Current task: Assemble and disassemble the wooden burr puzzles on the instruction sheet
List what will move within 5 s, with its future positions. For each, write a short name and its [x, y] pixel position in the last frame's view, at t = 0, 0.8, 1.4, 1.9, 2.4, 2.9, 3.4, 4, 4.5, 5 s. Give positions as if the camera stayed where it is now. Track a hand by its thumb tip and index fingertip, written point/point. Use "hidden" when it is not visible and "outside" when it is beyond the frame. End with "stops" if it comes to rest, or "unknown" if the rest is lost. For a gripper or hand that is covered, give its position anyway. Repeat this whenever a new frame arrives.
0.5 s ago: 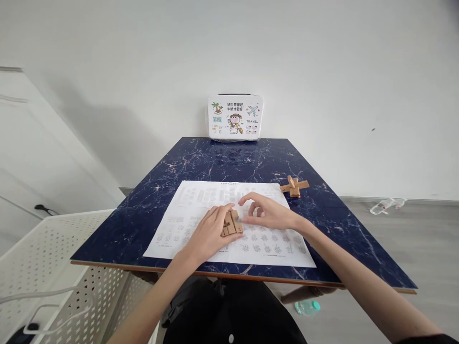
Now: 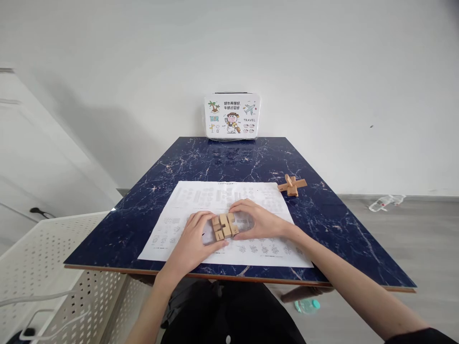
light wooden burr puzzle: [224, 226] [223, 223] [223, 224] [228, 224] [234, 222] [238, 226] [231, 227] [229, 225] [228, 227] [208, 212]
left hand: [226, 241]/[219, 219] [224, 237]/[216, 215] [225, 238]/[217, 212] [231, 232]/[227, 217] [235, 230]/[234, 214] [237, 233]/[245, 216] [244, 243]/[230, 214] [240, 243]/[228, 211] [241, 245]/[229, 213] [219, 220]/[205, 200]
right hand: [236, 242]/[228, 216] [232, 233]/[234, 211] [231, 238]/[230, 213] [226, 238]/[234, 223] [229, 234]/[245, 226] [231, 232]/[247, 225] [235, 215]/[237, 223] [235, 216]/[238, 228] [234, 219]/[239, 233] [228, 234]/[231, 220]

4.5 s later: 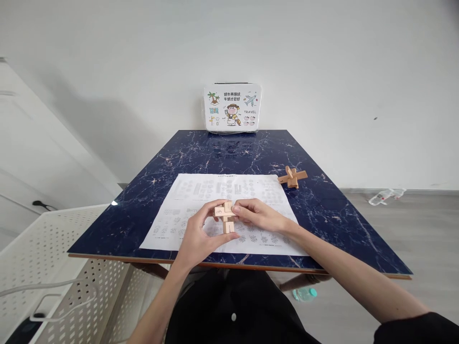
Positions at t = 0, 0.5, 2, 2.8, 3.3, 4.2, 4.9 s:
light wooden burr puzzle: [227, 216] [207, 202] [218, 207] [213, 205] [218, 208] [222, 211] [224, 211]
left hand: [239, 234]/[228, 203] [218, 209]/[203, 191] [229, 222]/[216, 196] [224, 216]/[210, 194] [231, 221]/[218, 194] [225, 212]/[225, 199] [225, 213]/[224, 200]
right hand: [232, 209]/[238, 222] [226, 224]/[229, 211] [239, 199]/[235, 205] [232, 207]/[225, 211] [230, 211]/[244, 222] [231, 209]/[247, 221] [231, 207]/[245, 219]

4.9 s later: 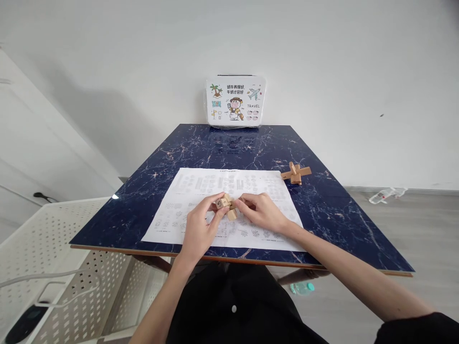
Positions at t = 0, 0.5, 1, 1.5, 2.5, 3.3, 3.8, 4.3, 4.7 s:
light wooden burr puzzle: [227, 205] [229, 206] [227, 204] [231, 207] [275, 170] stops
left hand: [227, 207]/[226, 195] [236, 220]/[229, 197] [235, 218]/[224, 193] [237, 223]/[227, 193] [231, 211]/[228, 200] [185, 171]/[185, 169] [182, 170]/[179, 167] stops
right hand: [233, 202]/[247, 214] [235, 202]/[252, 213] [240, 194]/[234, 199] [238, 201]/[245, 218] unknown

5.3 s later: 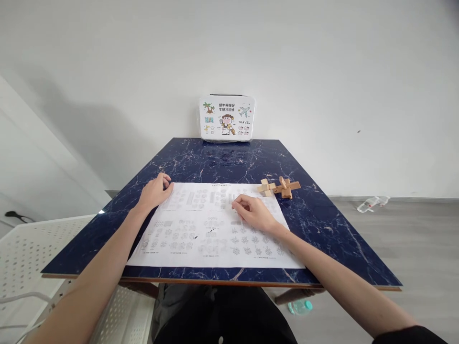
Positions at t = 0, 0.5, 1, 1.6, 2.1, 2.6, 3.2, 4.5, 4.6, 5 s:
brown wooden cross puzzle: [286, 188] [286, 188] [286, 188] [282, 182] [281, 182] [266, 178] [224, 200] [214, 196] [213, 197] [211, 201]
left hand: [172, 185]/[170, 181] [171, 184]/[169, 181] [170, 184]/[169, 181] [169, 184]/[168, 181] [169, 184]/[168, 181] [171, 181]/[170, 179] [221, 194]/[223, 192] [219, 207]/[216, 183] [218, 209]/[216, 184] [219, 213]/[218, 192]
right hand: [233, 203]/[237, 212] [244, 191]/[247, 198] [276, 177]/[277, 172] [276, 178]/[276, 177] [280, 176]/[277, 176] [276, 168]/[265, 168] [229, 188]/[220, 187] [226, 193]/[228, 196] [224, 196]/[226, 199] [223, 199]/[224, 203]

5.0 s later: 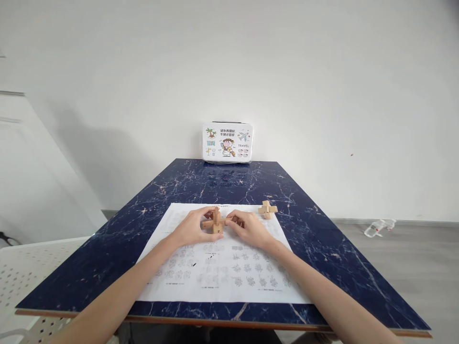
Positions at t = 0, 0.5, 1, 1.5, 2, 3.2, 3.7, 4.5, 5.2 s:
brown wooden cross puzzle: [215, 223] [216, 222] [215, 222] [213, 216] [215, 210] [206, 225] [213, 227] [219, 221] [218, 219]
notched brown wooden slat: hidden hidden hidden [210, 226] [208, 224] [212, 248] stops
notched brown wooden slat: hidden hidden hidden hidden hidden [214, 216] [221, 218] [223, 217] [228, 213]
left hand: [222, 236]/[221, 213] [221, 237]/[220, 209] [220, 235]/[220, 211] [219, 229]/[217, 220] [222, 231]/[220, 224] [206, 224]/[215, 213] [217, 226]/[220, 210] [230, 238]/[223, 207] [229, 235]/[222, 208]
right hand: [226, 221]/[227, 226] [227, 223]/[228, 227] [226, 222]/[226, 228] [224, 225]/[223, 231] [226, 221]/[225, 228] [228, 220]/[234, 229] [224, 219]/[234, 231] [228, 214]/[231, 226] [238, 206]/[244, 222]

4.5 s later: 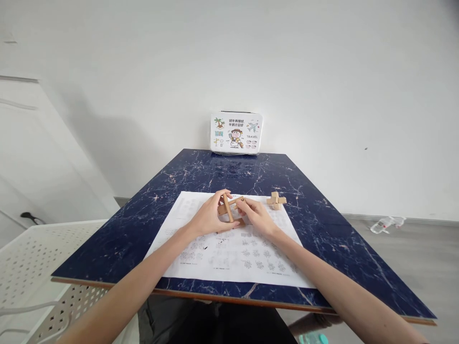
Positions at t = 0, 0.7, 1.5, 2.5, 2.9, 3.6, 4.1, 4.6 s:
brown wooden cross puzzle: [228, 208] [227, 206] [228, 206] [223, 213] [225, 211] [221, 213] [210, 203] [202, 196]
notched brown wooden slat: [232, 204] [237, 201] [239, 202] [237, 212] [237, 212] [229, 220] [226, 221] hidden
left hand: [239, 225]/[232, 195] [238, 221]/[231, 195] [237, 222]/[229, 198] [223, 223]/[236, 202] [226, 218]/[235, 205] [232, 212]/[236, 205] [237, 226]/[243, 210] [205, 199]/[202, 192]
right hand: [238, 201]/[240, 213] [247, 194]/[253, 210] [252, 193]/[256, 208] [242, 199]/[252, 200] [244, 201]/[244, 202] [237, 207]/[235, 211] [243, 204]/[242, 208] [244, 206]/[243, 208]

